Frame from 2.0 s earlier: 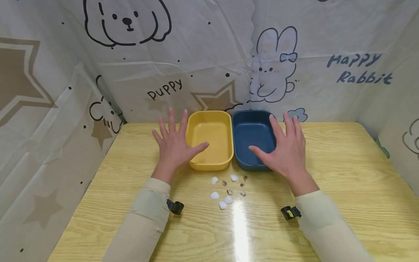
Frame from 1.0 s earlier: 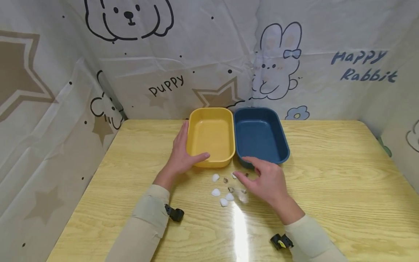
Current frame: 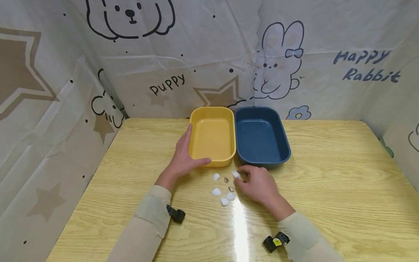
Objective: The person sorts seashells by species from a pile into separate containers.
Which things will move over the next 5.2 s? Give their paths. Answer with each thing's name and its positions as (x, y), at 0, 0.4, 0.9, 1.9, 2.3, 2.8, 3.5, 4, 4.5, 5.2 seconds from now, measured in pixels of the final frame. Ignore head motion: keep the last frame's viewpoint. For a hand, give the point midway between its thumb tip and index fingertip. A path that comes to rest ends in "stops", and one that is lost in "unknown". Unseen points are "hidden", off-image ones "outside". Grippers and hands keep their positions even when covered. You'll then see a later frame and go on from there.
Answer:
white clam shell: (236, 175) (236, 174) (236, 175) (235, 171) (234, 161) (230, 146) (221, 127) (222, 124) (222, 125) (227, 138)
right hand: (235, 174) (236, 174) (236, 176) (234, 171) (233, 162) (230, 147) (222, 128) stops

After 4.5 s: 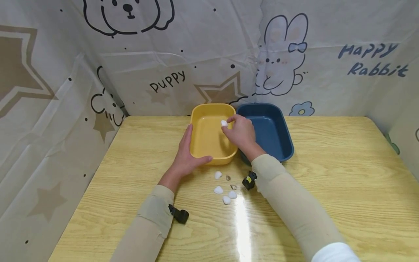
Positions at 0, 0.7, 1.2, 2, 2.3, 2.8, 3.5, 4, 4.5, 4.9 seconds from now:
white clam shell: (224, 123) (229, 136) stops
right hand: (224, 125) (226, 124) (229, 125) (224, 140) (223, 150) (218, 166) (218, 174) (218, 175) stops

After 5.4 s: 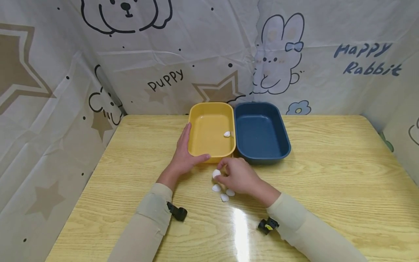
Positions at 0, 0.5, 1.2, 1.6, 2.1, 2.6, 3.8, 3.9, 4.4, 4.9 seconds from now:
white clam shell: (216, 173) (217, 165) (217, 137) (215, 126) (215, 123) (215, 123) (227, 148) stops
right hand: (215, 173) (217, 164) (217, 139) (215, 127) (215, 123) (216, 123) (222, 123) (223, 124) (221, 135) (219, 152)

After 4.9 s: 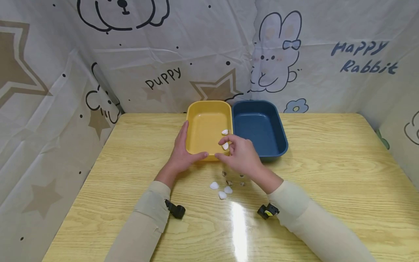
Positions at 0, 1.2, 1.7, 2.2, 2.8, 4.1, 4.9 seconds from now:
white clam shell: (214, 186) (214, 186) (214, 185) (215, 185) (214, 185) (213, 167) (211, 133)
right hand: (217, 150) (214, 181) (214, 184) (215, 184) (213, 184) (212, 168) (211, 134)

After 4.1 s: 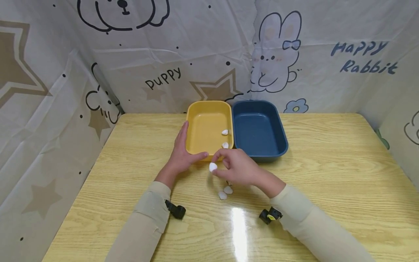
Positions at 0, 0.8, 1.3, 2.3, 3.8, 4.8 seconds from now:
white clam shell: (213, 167) (211, 133) (212, 125) (222, 138) stops
right hand: (212, 168) (211, 134) (212, 125) (212, 124) (225, 148) (226, 180)

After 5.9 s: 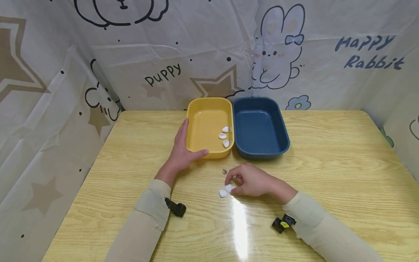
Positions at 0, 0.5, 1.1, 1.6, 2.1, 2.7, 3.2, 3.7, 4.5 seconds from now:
white clam shell: (228, 188) (229, 190) (228, 186) (222, 171) (215, 144) (214, 116) (212, 113) (213, 116) (214, 140)
right hand: (228, 188) (228, 190) (226, 184) (221, 170) (215, 145) (215, 118) stops

